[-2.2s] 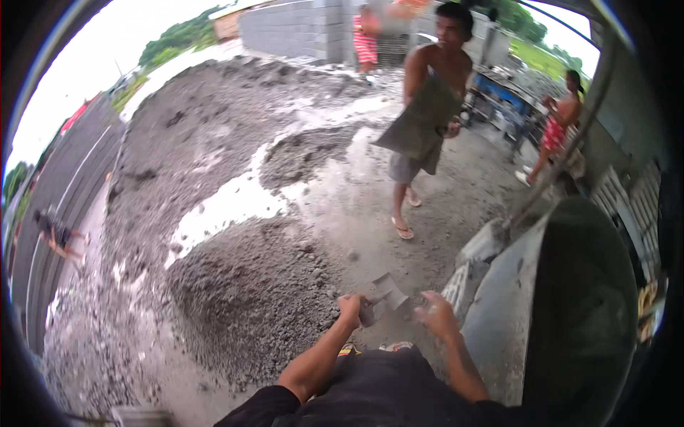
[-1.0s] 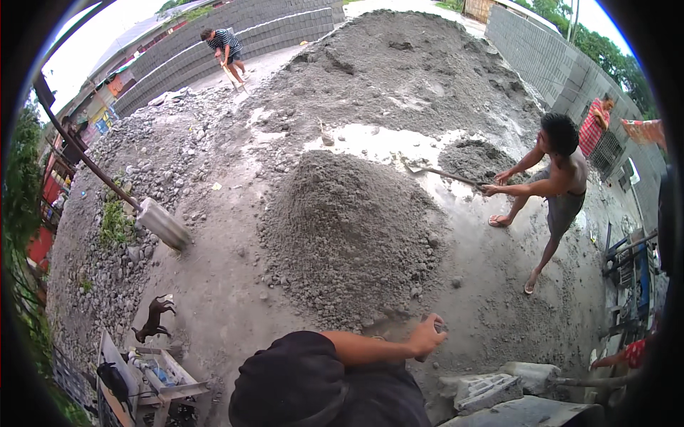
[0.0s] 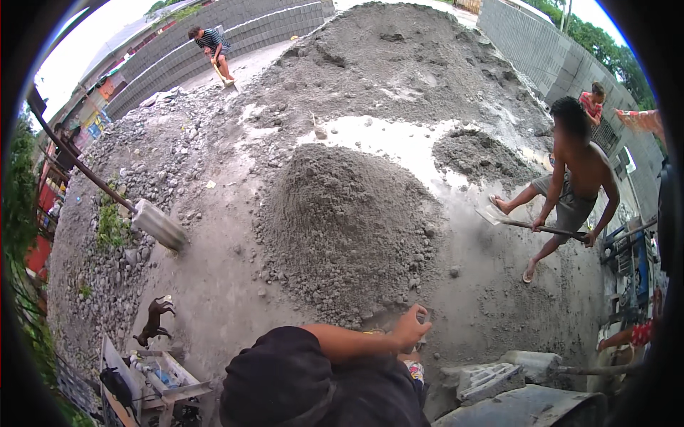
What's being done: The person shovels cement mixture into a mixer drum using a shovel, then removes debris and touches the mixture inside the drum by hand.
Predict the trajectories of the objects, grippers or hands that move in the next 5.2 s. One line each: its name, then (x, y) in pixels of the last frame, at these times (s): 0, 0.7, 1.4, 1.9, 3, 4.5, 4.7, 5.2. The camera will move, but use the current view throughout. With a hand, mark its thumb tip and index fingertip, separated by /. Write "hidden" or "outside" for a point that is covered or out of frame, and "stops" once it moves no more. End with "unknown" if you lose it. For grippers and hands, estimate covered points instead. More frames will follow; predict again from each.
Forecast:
metal shovel with D-handle: (420, 333) (424, 337) (424, 332) (423, 337) (412, 334) (384, 416) (383, 408) (384, 418)
left hand: (431, 322)/(425, 311) (440, 324)/(434, 312) (422, 316)/(419, 306) (419, 308)/(417, 299) (402, 329)/(401, 318) (375, 424)/(373, 415) (378, 417)/(375, 407) outside
right hand: outside outside outside outside outside (527, 419)/(526, 421) stops

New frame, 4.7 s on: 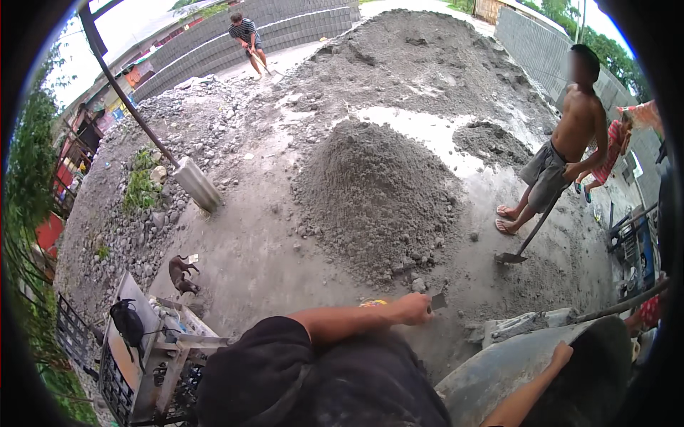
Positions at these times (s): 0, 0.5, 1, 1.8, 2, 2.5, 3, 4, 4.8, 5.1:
metal shovel with D-handle: (434, 304) (436, 314) (433, 312) (443, 321) (441, 324) (443, 321) (445, 322) (447, 327) (426, 283) (398, 252)
left hand: (430, 313)/(425, 307) (436, 339)/(434, 329) (438, 345)/(435, 333) (431, 347)/(433, 329) (428, 346)/(432, 329) (431, 341)/(433, 324) (431, 341)/(433, 325) (435, 356)/(433, 343) (418, 261)/(414, 258) (376, 227)/(371, 224)

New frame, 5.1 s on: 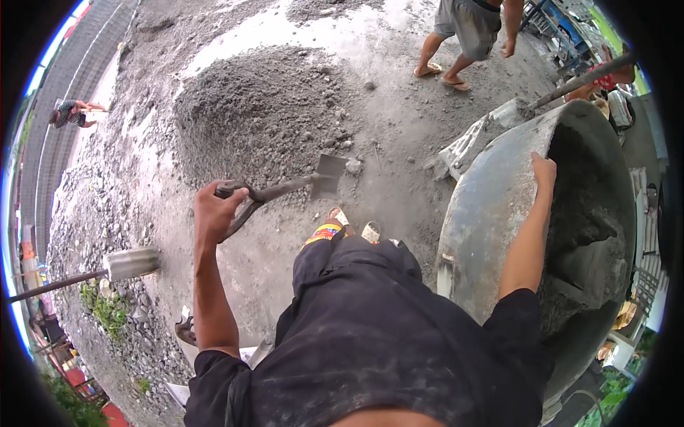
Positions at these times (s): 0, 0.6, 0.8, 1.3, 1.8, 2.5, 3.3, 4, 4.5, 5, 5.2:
metal shovel with D-handle: (286, 188) (264, 206) (261, 224) (276, 227) (254, 223) (268, 192) (396, 219) (479, 240) (457, 183) (491, 190) (491, 190)
left hand: (245, 188)/(239, 187) (258, 228)/(245, 221) (265, 268)/(257, 261) (291, 289)/(285, 277) (266, 261)/(267, 243) (238, 158)/(229, 153) (383, 166)/(376, 155) (466, 191)/(456, 188) (471, 164)/(462, 166) (570, 121)/(570, 120) (567, 172)/(563, 171)
right hand: (532, 149)/(541, 160) (533, 158)/(538, 165) (535, 160)/(542, 168) (540, 162)/(542, 169) (547, 159)/(549, 163) (533, 154)/(539, 161) (512, 195)/(531, 188) (507, 330)/(512, 331) (511, 334)/(509, 337) (514, 304)/(514, 305) (526, 272)/(524, 272)

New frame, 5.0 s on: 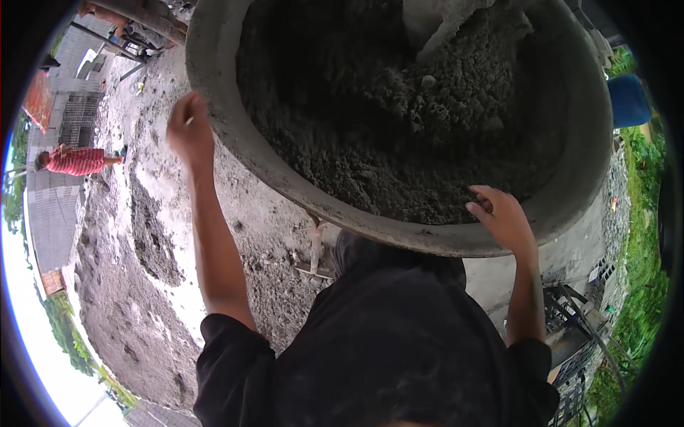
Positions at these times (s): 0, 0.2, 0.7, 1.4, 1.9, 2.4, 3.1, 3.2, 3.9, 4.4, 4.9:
dark cement-coated stone: hidden hidden hidden (335, 140) (396, 128) (496, 130) hidden hidden hidden hidden hidden
left hand: (206, 100)/(207, 94) (290, 63)/(291, 67) (306, 104)/(298, 103) (334, 149)/(337, 140) (377, 94)/(380, 86) (504, 121)/(480, 80) (312, 144)/(305, 133) (297, 145)/(290, 133) (315, 154)/(311, 156) stops
right hand: (472, 200)/(475, 186) (433, 173)/(433, 161) (352, 159)/(345, 151) (460, 157)/(459, 150) (483, 172)/(489, 167) (498, 82)/(468, 73) unknown

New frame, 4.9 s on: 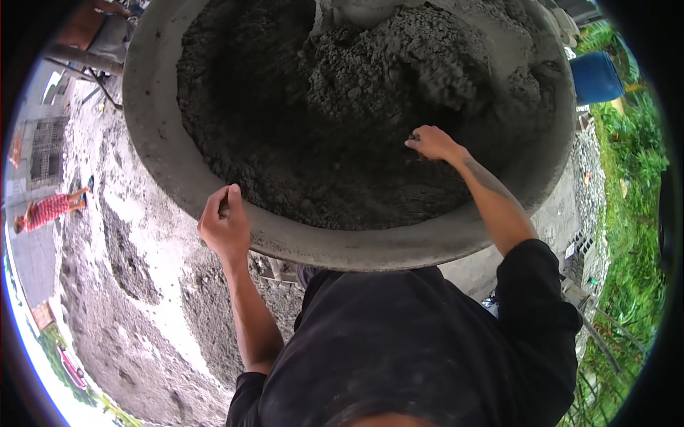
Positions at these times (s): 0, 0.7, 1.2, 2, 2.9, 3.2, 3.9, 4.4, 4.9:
round gray stone: hidden hidden hidden hidden (492, 83) (496, 78) (509, 62) hidden hidden
left hand: (234, 185)/(231, 187) (242, 181)/(236, 183) (246, 182)/(239, 185) (244, 178)/(239, 180) (198, 198)/(187, 195) (170, 208)/(151, 215) (159, 202)/(147, 204) (156, 193)/(146, 193) (160, 188)/(151, 185)
right hand: (411, 144)/(418, 141) (401, 184)/(403, 167) (401, 189)/(400, 168) (396, 179)/(401, 175) (491, 98)/(494, 97) (481, 77)/(481, 68) (522, 60)/(505, 56) (352, 146)/(340, 122) (564, 180)/(567, 181)

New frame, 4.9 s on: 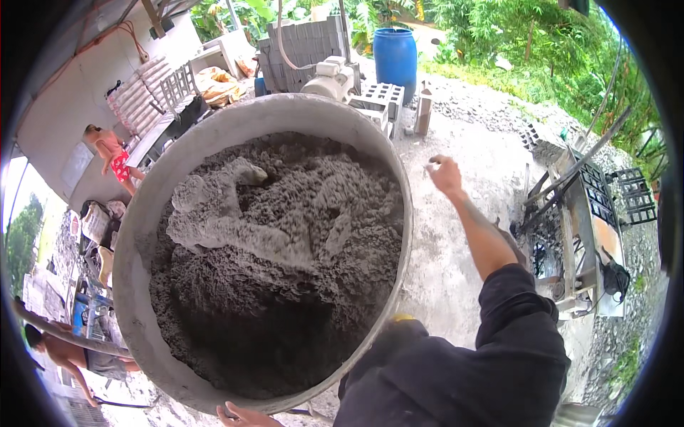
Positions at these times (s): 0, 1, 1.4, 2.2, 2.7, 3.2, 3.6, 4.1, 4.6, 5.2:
left hand: (227, 402)/(220, 406) (237, 386)/(230, 389) (230, 380)/(222, 384) (232, 384)/(229, 387) (228, 384)/(226, 386) (226, 384)/(224, 385) (217, 387)/(217, 388) (210, 383)/(209, 386) (216, 388)/(204, 392) (226, 382)/(223, 382)
right hand: (429, 160)/(433, 156) (406, 175)/(407, 161) (323, 309)/(313, 306) (307, 340)/(301, 341) (347, 344)/(345, 339) (351, 336)/(345, 334) (357, 292)/(345, 296) (393, 161)/(400, 137) (397, 170)/(404, 157) (413, 159)/(417, 154)

